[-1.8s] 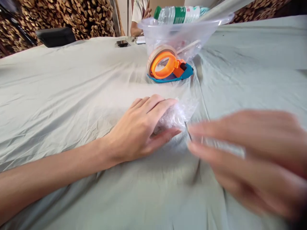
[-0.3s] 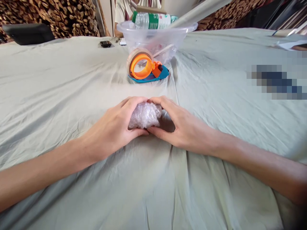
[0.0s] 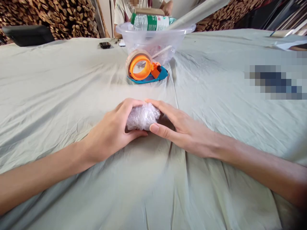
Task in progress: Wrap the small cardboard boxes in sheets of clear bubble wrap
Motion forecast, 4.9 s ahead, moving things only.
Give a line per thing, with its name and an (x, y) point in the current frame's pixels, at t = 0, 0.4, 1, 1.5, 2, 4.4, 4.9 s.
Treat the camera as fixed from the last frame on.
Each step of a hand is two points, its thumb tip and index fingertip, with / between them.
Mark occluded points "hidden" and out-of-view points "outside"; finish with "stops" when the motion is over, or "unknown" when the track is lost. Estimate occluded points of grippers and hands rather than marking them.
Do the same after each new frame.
clear bubble wrap sheet: (143, 117) (147, 121) (145, 122) (144, 122) (147, 123) stops
left hand: (145, 129)/(144, 108) (146, 135)/(154, 113) (143, 127)/(152, 118) (144, 132)/(152, 118) (142, 130)/(148, 122) (141, 131)/(147, 118) (143, 131)/(147, 116)
right hand: (145, 129)/(140, 102) (147, 134)/(142, 96) (150, 134)/(145, 108) (149, 137)/(154, 121) (164, 117)/(149, 110) unknown

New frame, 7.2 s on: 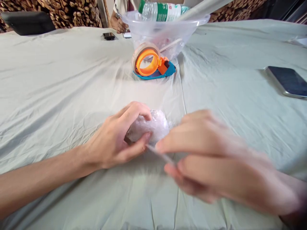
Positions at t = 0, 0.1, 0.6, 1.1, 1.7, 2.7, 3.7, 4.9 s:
clear bubble wrap sheet: (150, 127) (150, 126) (147, 126) (147, 126) (143, 109) (143, 113) (149, 101) (150, 102)
strip of clear tape: (160, 155) (155, 163) (158, 128) (163, 130) (150, 123) (148, 107) (148, 86) hidden
left hand: (148, 135)/(148, 123) (150, 137)/(150, 122) (157, 137)/(154, 116) (154, 137)/(152, 114) (146, 114)/(142, 95) (149, 120)/(147, 104) (150, 104)/(149, 85) (150, 107)/(150, 81)
right hand: (164, 166)/(182, 183) (165, 167)/(179, 188) (152, 124)/(159, 124) (163, 118)/(174, 124) (152, 125)/(156, 126) (145, 110)/(151, 113) (140, 89)/(147, 91) (159, 88)/(146, 90)

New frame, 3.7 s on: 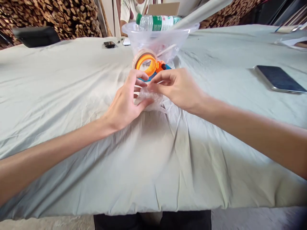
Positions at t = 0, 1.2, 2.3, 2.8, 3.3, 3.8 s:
clear bubble wrap sheet: (150, 100) (151, 100) (152, 102) (151, 103) (156, 102) (153, 101)
left hand: (151, 102)/(149, 85) (151, 104)/(150, 82) (154, 108)/(155, 87) (158, 112)/(148, 91) (153, 104)/(153, 91) (149, 95)/(152, 88)
right hand: (142, 89)/(148, 91) (158, 87)/(147, 90) (155, 88)/(156, 95) (153, 86)/(153, 95) (167, 80)/(163, 91) (171, 84)/(165, 97)

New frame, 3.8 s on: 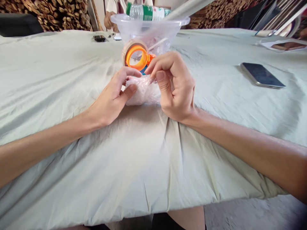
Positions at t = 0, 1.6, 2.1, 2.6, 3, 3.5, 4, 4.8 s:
clear bubble wrap sheet: (142, 91) (137, 90) (139, 89) (139, 91) (141, 103) (134, 97) (134, 95) (141, 85)
small cardboard box with red label: hidden hidden hidden hidden hidden hidden (130, 85) (136, 86)
left hand: (138, 84)/(141, 78) (138, 83)/(136, 79) (134, 85)/(139, 79) (136, 86)/(140, 91) (130, 101)/(141, 89) (122, 95)/(134, 84) (111, 86)/(126, 81) (117, 92)/(118, 75)

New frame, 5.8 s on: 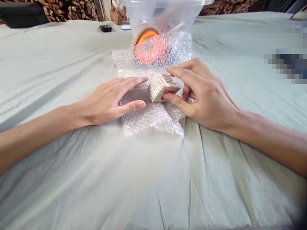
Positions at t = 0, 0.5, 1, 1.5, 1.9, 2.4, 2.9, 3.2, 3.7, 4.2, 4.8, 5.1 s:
clear bubble wrap sheet: (151, 86) (150, 97) (150, 100) (153, 98) (153, 95) (155, 95) (153, 94) (152, 96) (152, 98) (153, 104) stops
small cardboard box with red label: (163, 88) (169, 91) (163, 97) (169, 96) (173, 94) (195, 78) (202, 77) (202, 77) (202, 77) (202, 77) (202, 77) (212, 70)
left hand: (147, 103)/(148, 81) (144, 102)/(147, 77) (142, 106)/(145, 78) (141, 101)/(142, 78) (140, 104)/(142, 78) (143, 99)/(139, 83) (141, 99)/(139, 84) (142, 101)/(140, 86) (144, 100)/(141, 86) (141, 106)/(141, 84) (140, 112)/(141, 83) (141, 112)/(143, 83)
right hand: (165, 96)/(160, 71) (168, 93)/(168, 69) (167, 100)/(162, 67) (162, 101)/(165, 74) (175, 77)/(170, 78) (199, 59)/(200, 68) (203, 62)/(204, 44) (194, 79)/(193, 58) (175, 89)/(166, 75) (171, 102)/(157, 87) (184, 82)/(194, 57) (189, 76)/(198, 51)

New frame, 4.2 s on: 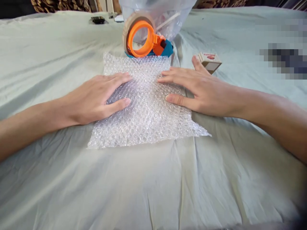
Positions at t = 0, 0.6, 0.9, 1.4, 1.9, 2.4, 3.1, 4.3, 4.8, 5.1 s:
clear bubble wrap sheet: (145, 99) (146, 100) (147, 99) (146, 104) (148, 107) (149, 106) (150, 103) (150, 107) (154, 101) (148, 101)
small cardboard box with red label: (209, 63) (209, 63) (208, 60) (211, 47) (146, 79) (145, 74) (144, 80) stops
left hand: (133, 101)/(134, 78) (132, 108)/(135, 78) (133, 108)/(136, 77) (121, 98)/(131, 83) (126, 102)/(128, 68) (119, 102)/(127, 66) (120, 85)/(124, 61) (118, 86)/(117, 70) (130, 82)/(128, 49) (130, 80)/(130, 72)
right hand: (165, 97)/(150, 81) (179, 76)/(190, 49) (185, 70)/(194, 42) (190, 69)/(201, 34) (150, 91)/(145, 70) (150, 91)/(148, 66) (181, 50)/(167, 8) (169, 81)/(170, 71) (176, 69)/(176, 59) (177, 60)/(182, 51)

